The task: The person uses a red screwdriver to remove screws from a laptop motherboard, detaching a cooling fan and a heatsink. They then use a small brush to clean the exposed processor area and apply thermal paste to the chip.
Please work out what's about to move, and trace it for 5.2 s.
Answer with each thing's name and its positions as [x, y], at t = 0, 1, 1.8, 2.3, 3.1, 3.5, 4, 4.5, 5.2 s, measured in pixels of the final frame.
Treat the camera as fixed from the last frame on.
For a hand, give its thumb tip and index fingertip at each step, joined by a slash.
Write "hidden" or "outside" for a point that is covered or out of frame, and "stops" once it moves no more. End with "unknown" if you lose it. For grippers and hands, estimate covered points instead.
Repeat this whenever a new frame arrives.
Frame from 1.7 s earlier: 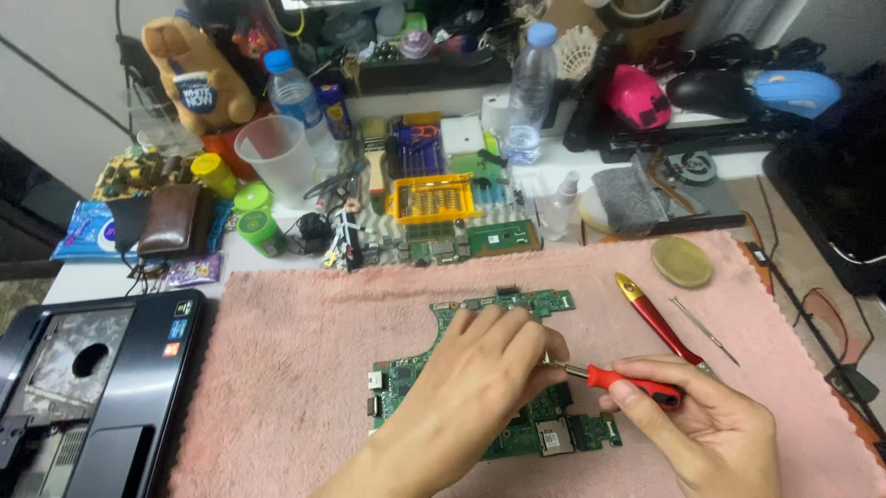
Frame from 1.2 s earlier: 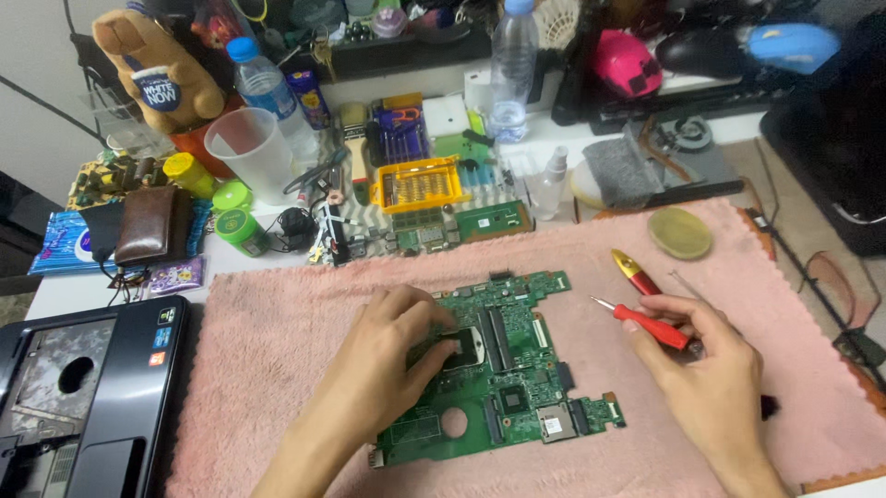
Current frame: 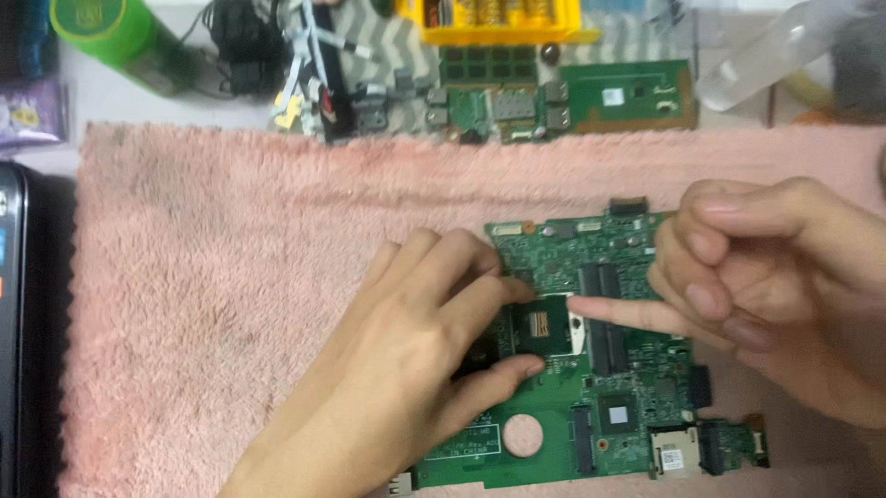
square processor chip: [540, 325] [538, 326] [537, 327] [538, 330] [544, 327] [546, 327] [547, 326] [569, 339] [590, 360]
left hand: [542, 371]/[531, 296] [545, 370]/[534, 296] [548, 368]/[534, 303] [547, 368]/[531, 305] [543, 382]/[545, 294] [547, 366]/[539, 295] [550, 365]/[532, 301] [575, 371]/[543, 304] [511, 381]/[525, 248]
right hand: [702, 204]/[707, 264] [689, 209]/[697, 262] [700, 211]/[716, 255] [726, 216]/[720, 274] [564, 376]/[583, 353] [556, 360]/[597, 355] [562, 357]/[603, 362] [600, 372]/[645, 388] outside/[746, 435]

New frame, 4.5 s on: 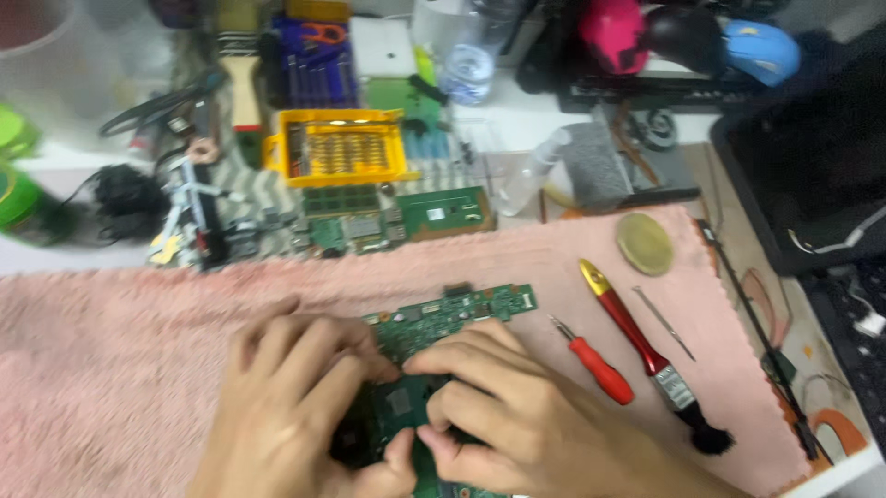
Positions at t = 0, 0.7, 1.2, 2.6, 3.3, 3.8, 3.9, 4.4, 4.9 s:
square processor chip: [400, 403] [427, 418] [416, 412] [402, 388] [370, 366] [384, 382] [383, 382] [383, 381] [371, 368]
small metal screwdriver bit: hidden hidden hidden hidden hidden hidden hidden [300, 158] [316, 170]
left hand: [414, 429]/[384, 379] [390, 458]/[384, 337] [419, 446]/[417, 390] [398, 393]/[394, 358] [354, 366]/[368, 334] [376, 387]/[390, 347] [376, 387]/[390, 349] [374, 386]/[387, 350] [372, 379]/[370, 340]
right hand: [419, 422]/[447, 426] [506, 490]/[483, 437] [667, 324]/[674, 304] [520, 342]/[516, 336] [332, 156]/[318, 159] [338, 154]/[325, 171] [326, 161]/[323, 171] [328, 158]/[332, 165] [324, 167]/[312, 176]

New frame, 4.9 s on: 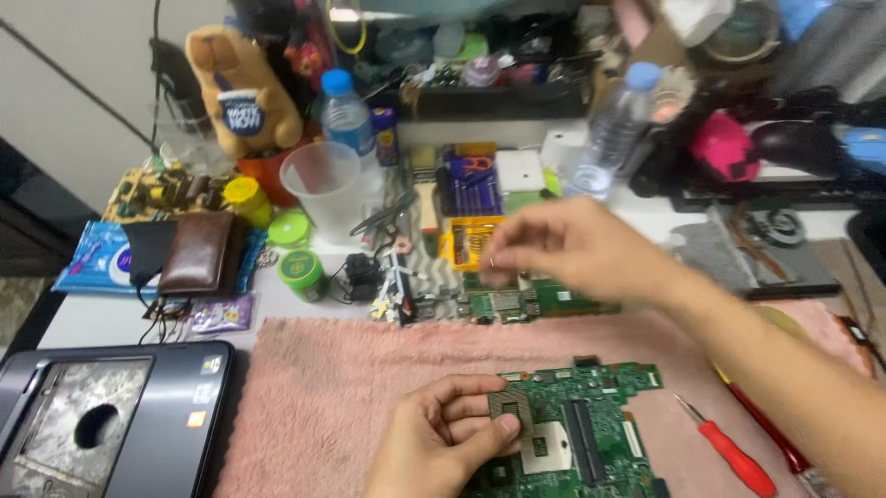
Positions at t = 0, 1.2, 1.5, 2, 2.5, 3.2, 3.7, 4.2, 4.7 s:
square processor chip: [509, 414] [562, 426] [586, 453] [592, 455] [597, 449] [597, 446] [600, 442] [612, 443] [616, 442]
small metal screwdriver bit: [490, 263] [627, 384] [637, 409] [600, 446] [595, 450] [594, 450] [596, 450] [606, 456] [613, 460]
left hand: [513, 421]/[507, 392] [559, 432]/[551, 407] [584, 459]/[579, 430] [598, 466]/[585, 449] [601, 468]/[589, 462] [601, 465]/[593, 460] [600, 461]/[591, 463] [609, 462]/[596, 463] [613, 460]/[605, 458]
right hand: [496, 261]/[486, 266] [645, 404]/[624, 384] [650, 419]/[626, 387] [633, 476]/[610, 443] [618, 481]/[605, 446] [624, 487]/[606, 441] [624, 484]/[605, 440] [620, 471]/[618, 450] [629, 480]/[625, 451]

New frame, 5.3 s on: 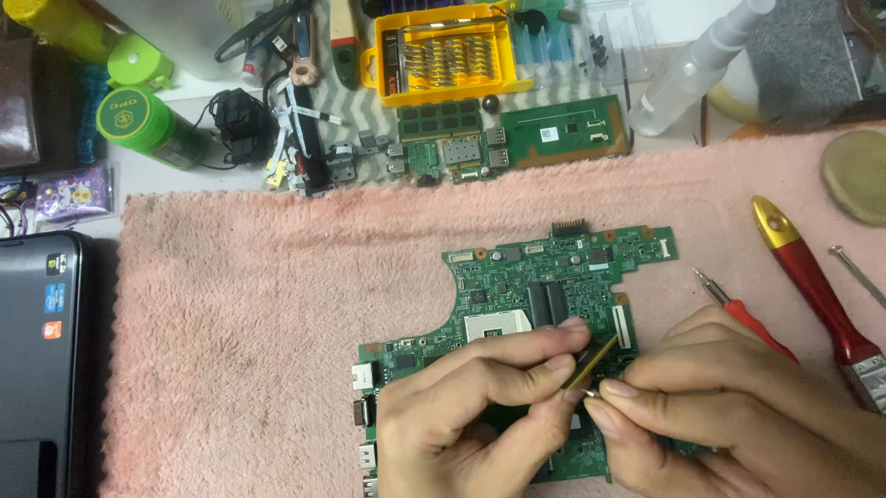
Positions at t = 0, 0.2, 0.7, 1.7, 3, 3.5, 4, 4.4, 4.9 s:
square processor chip: [590, 364] [591, 365] [589, 369] [587, 366] [544, 319] stops
small metal screwdriver bit: [591, 393] [594, 393] [607, 373] [646, 305] [394, 60] [396, 73] hidden hidden hidden
left hand: [579, 389]/[569, 386] [577, 391]/[569, 388] [580, 393]/[568, 385] [579, 387]/[563, 378] [549, 324]/[544, 306] [546, 327]/[541, 311] [543, 321]/[543, 305] stops
right hand: [590, 405]/[596, 380] [595, 400]/[599, 377] [618, 395]/[628, 369] [652, 312]/[663, 327] [396, 34]/[405, 38] [404, 76]/[415, 69] [424, 73]/[420, 69] [424, 69]/[431, 67] [419, 84]/[427, 73]

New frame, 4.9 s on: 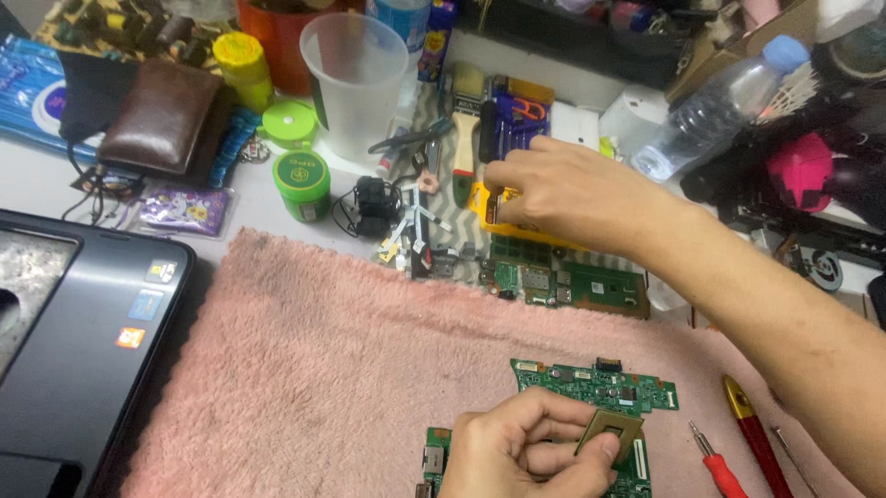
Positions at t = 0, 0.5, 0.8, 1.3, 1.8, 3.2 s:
square processor chip: [609, 436] [588, 415] [580, 414] [563, 398] [599, 457] [605, 487]
thin silver precision screwdriver: hidden hidden [540, 155] [570, 157] [645, 449] outside
left hand: [613, 443]/[607, 429] [595, 417]/[580, 400] [584, 415]/[569, 390] [562, 400]/[550, 367] [605, 455]/[591, 422] [609, 491]/[597, 472]
right hand: [516, 223]/[521, 217] [538, 132]/[542, 143] [517, 143]/[525, 157] [580, 132]/[567, 147] [643, 475]/[644, 426] outside/[707, 482]

